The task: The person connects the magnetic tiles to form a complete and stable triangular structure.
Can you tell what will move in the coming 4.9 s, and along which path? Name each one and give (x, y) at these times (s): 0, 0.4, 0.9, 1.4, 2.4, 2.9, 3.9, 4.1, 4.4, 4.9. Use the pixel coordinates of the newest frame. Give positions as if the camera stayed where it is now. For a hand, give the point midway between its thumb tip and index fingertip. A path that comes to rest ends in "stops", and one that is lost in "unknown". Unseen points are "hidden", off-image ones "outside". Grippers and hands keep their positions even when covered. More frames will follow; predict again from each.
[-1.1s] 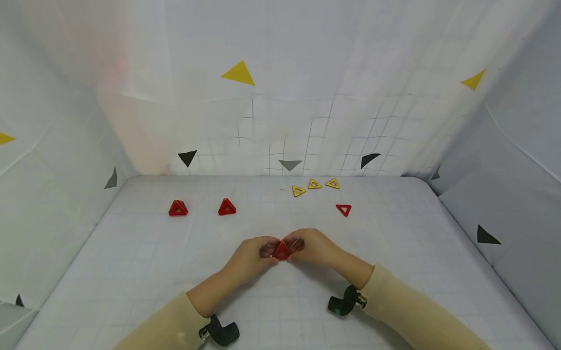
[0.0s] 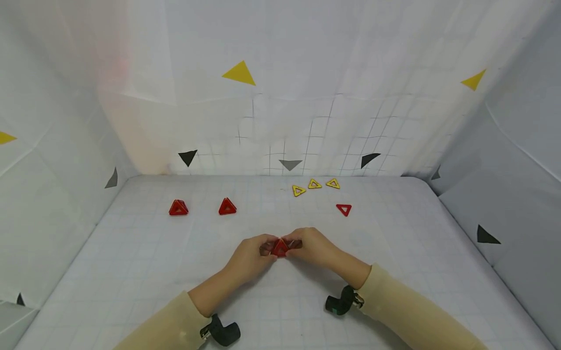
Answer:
red magnetic tile pyramid: (280, 248) (281, 249) (282, 249) (277, 236) (266, 204) stops
red triangular magnetic tile: (344, 209) (344, 209) (344, 209) (344, 209) (344, 208) (343, 209) (336, 223) (336, 224) (333, 230) (329, 238)
yellow triangular magnetic tile with red back: (298, 191) (298, 191) (298, 191) (298, 191) (298, 191) (298, 191) (298, 191) (298, 191) (302, 192) (304, 207)
left hand: (283, 249) (284, 249) (289, 247) (283, 235) (272, 201) (271, 198) (309, 192) (307, 191) (307, 193) (308, 208)
right hand: (291, 248) (292, 248) (307, 235) (331, 215) (349, 208) (348, 211) (342, 225) (341, 227) (339, 234) (336, 242)

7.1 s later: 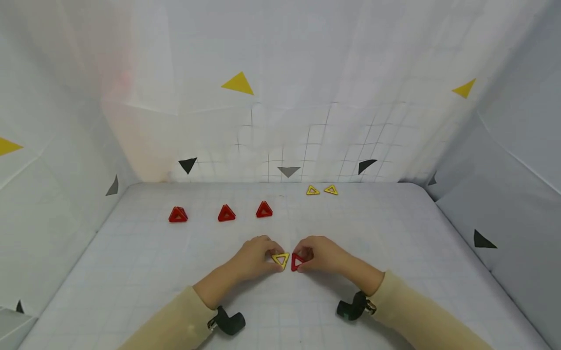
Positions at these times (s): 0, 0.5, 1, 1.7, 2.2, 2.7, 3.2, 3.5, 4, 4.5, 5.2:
yellow triangular magnetic tile with red back: (331, 190) (331, 190) (331, 190) (331, 190) (331, 190) (330, 192) (331, 204) (330, 216) (323, 231) (311, 243) (302, 255)
right hand: (301, 263) (296, 262) (295, 262) (333, 207) (336, 192) (335, 192) (338, 206) (337, 219) (330, 235) (318, 247) (306, 251)

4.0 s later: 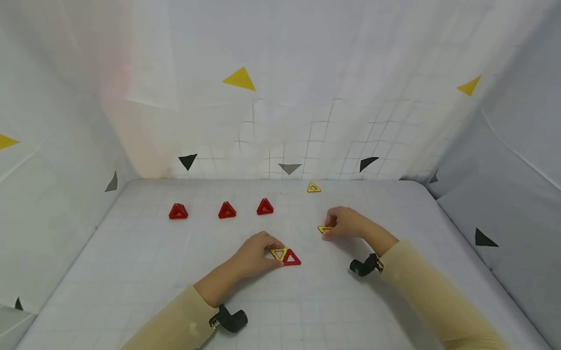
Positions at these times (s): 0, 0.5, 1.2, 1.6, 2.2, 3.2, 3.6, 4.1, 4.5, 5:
yellow triangular magnetic tile with red back: (324, 229) (313, 241) (303, 253) stops
yellow triangular magnetic tile with red back: (314, 188) (314, 188) (314, 188) (314, 188) (314, 188) (313, 187) (313, 189) (321, 203) (325, 217) (324, 237)
right hand: (331, 233) (319, 245) (308, 249) (305, 250) (310, 236) (320, 186) (318, 188) (325, 204) (329, 217) (328, 238)

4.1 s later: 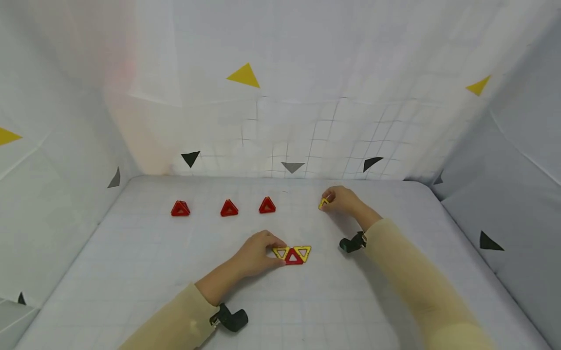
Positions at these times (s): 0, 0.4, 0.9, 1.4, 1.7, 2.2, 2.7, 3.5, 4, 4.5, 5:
yellow triangular magnetic tile with red back: (323, 203) (328, 217) (326, 237) (310, 259) (307, 261) (302, 264) (297, 267) stops
right hand: (328, 204) (331, 217) (330, 238) (314, 260) (312, 262) (310, 263) (306, 263) (304, 264) (301, 267) (301, 264) (310, 249)

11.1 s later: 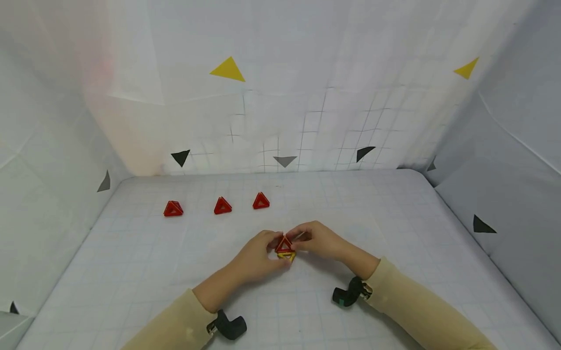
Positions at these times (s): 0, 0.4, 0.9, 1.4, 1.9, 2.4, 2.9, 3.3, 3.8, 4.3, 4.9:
red triangular magnetic tile: (285, 248) (285, 247) (288, 248) (287, 247) (285, 247) (285, 247) (284, 247) (283, 246) (283, 244) (285, 239) (294, 226)
yellow triangular magnetic tile with red back: (281, 243) (281, 242) (284, 243) (283, 242) (282, 242) (282, 242) (280, 243) (279, 243) (279, 240) (281, 237) (290, 223)
yellow triangular magnetic tile with red back: (288, 242) (288, 242) (290, 243) (290, 242) (288, 242) (288, 242) (287, 242) (286, 242) (286, 239) (288, 236) (296, 221)
yellow triangular magnetic tile with red back: (286, 255) (286, 249) (288, 247) (287, 246) (285, 246) (285, 246) (284, 247) (283, 246) (283, 244) (285, 240) (293, 227)
left hand: (293, 248) (293, 244) (291, 240) (289, 241) (287, 243) (287, 244) (285, 246) (285, 246) (286, 243) (288, 240) (278, 236)
right hand: (295, 243) (296, 247) (296, 246) (296, 245) (295, 245) (295, 244) (294, 246) (294, 245) (293, 243) (295, 239) (303, 225)

